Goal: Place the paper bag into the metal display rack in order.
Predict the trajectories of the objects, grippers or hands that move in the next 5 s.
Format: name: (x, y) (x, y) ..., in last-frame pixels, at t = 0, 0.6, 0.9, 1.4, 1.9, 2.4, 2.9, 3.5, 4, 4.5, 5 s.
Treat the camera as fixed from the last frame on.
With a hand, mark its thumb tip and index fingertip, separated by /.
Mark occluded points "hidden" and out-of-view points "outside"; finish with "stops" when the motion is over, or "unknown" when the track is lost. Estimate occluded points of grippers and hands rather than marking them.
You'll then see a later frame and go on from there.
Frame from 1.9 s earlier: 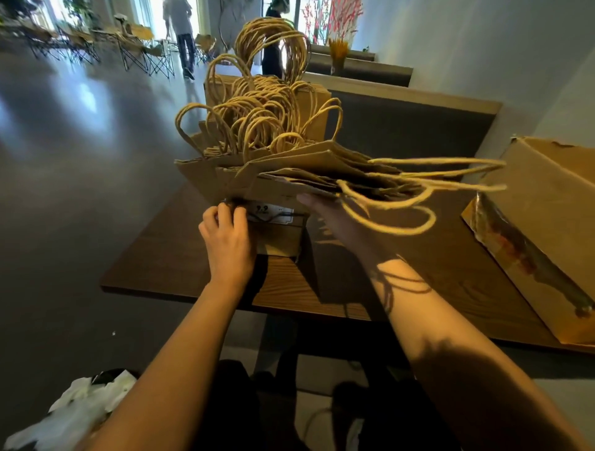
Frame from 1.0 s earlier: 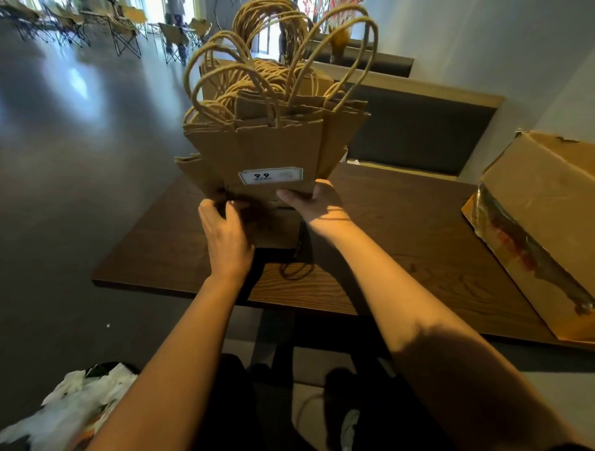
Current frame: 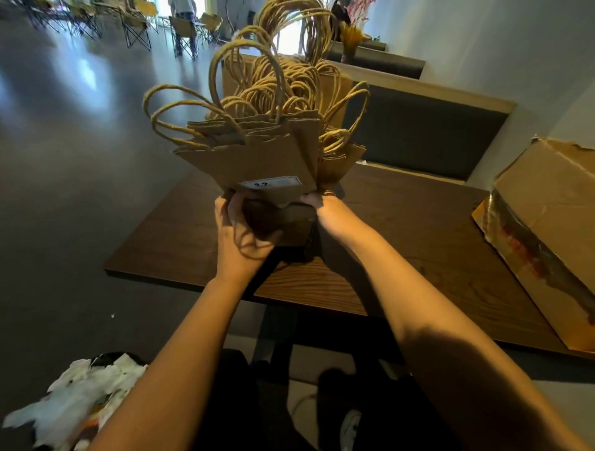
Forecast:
bunch of small brown paper bags: (265, 163) (267, 156) (274, 162) (271, 173) (266, 183) (267, 192) (269, 189) (267, 180) (262, 183) (263, 185) (269, 196)
left hand: (283, 227)/(248, 192) (231, 193)/(232, 163) (241, 183)/(242, 163) (233, 190)/(239, 170) (226, 197)/(231, 181) (218, 189)/(233, 178) (229, 190)/(240, 176) (225, 179)/(232, 165) (228, 175)/(232, 165) (229, 177)/(229, 168) (237, 194)/(241, 190)
right hand: (294, 191)/(293, 204) (311, 199)/(313, 192) (314, 204)/(311, 197) (327, 190)/(342, 180) (318, 191)/(343, 189) (316, 195)/(324, 189) (322, 195)/(328, 195) (318, 237)/(302, 231) (272, 246)/(308, 218) (285, 231)/(300, 228) (292, 243)/(293, 251)

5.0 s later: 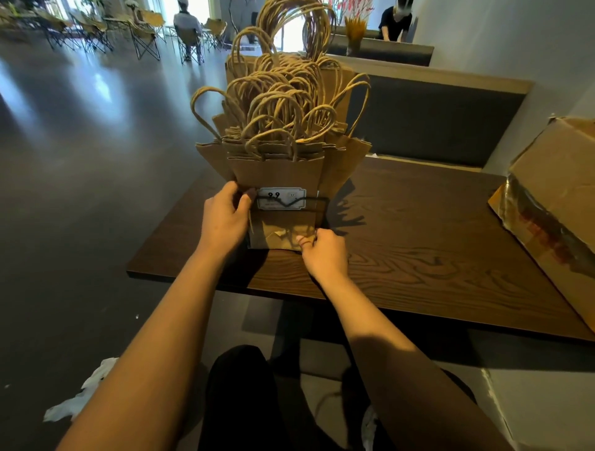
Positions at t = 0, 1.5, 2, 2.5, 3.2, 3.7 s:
bunch of small brown paper bags: (279, 193) (287, 199) (294, 198) (302, 197) (302, 204) (302, 204)
thick stack of small brown paper bags: (284, 144) (292, 151) (298, 153) (303, 156) (304, 162) (304, 162)
medium brown paper bags: hidden (251, 103) (251, 103) (251, 103) (302, 109) (297, 111)
left hand: (248, 193)/(252, 189) (244, 133)/(272, 137) unknown
right hand: (304, 239)/(306, 246) (344, 133)/(336, 140) unknown

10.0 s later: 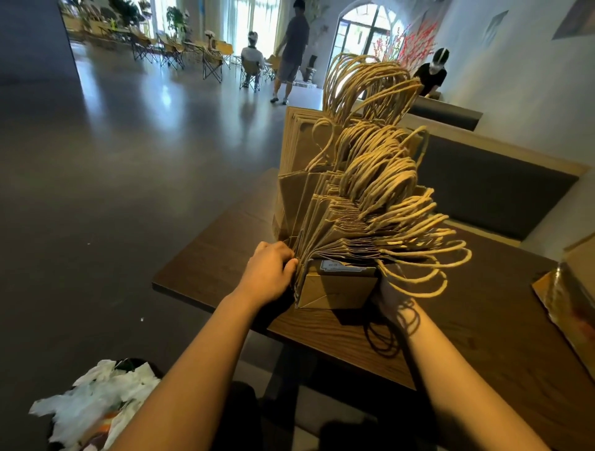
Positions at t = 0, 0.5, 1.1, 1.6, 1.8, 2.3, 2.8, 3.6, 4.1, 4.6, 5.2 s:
bunch of small brown paper bags: (344, 272) (353, 277) (379, 278) (380, 271) (380, 266) (376, 275) (374, 284) (364, 287) (368, 294) stops
thick stack of small brown paper bags: (349, 228) (356, 230) (368, 225) (371, 217) (368, 214) (358, 217) (359, 226) (353, 223) (354, 227) stops
left hand: (296, 260)/(298, 266) (324, 240)/(306, 198) (394, 271)/(328, 178) (376, 258)/(349, 177) (377, 253)/(345, 175) (385, 259)/(315, 183) (335, 182)/(325, 171) (333, 172)/(319, 162) (334, 177)/(312, 165) (319, 180)/(331, 171) (318, 190)/(320, 185)

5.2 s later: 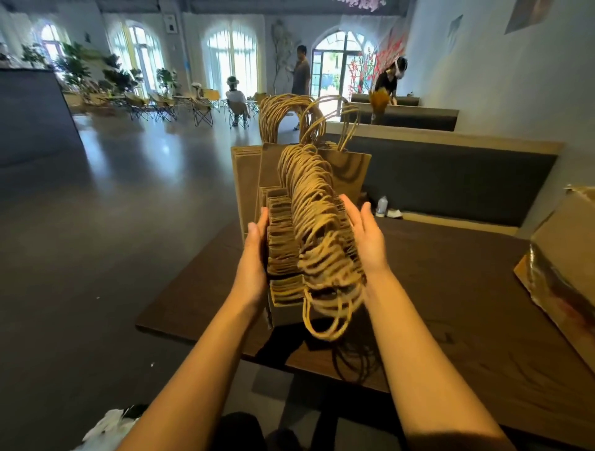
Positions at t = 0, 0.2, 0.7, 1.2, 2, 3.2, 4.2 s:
bunch of small brown paper bags: (309, 302) (312, 303) (302, 286) (303, 305) stops
medium brown paper bags: (318, 177) (318, 177) (318, 177) (318, 177) (318, 177) (318, 177) (291, 179)
left hand: (254, 215)/(266, 210) (259, 232)/(265, 221) (250, 215)/(275, 205) (271, 191)/(263, 180) (261, 197)/(277, 198) (227, 190)/(225, 186) (245, 195)/(245, 196)
right hand: (360, 192)/(339, 198) (354, 215)/(334, 215) (344, 210)/(320, 211) (322, 187)/(316, 178) (349, 197)/(332, 196) (389, 190)/(384, 190) (348, 181)/(335, 187)

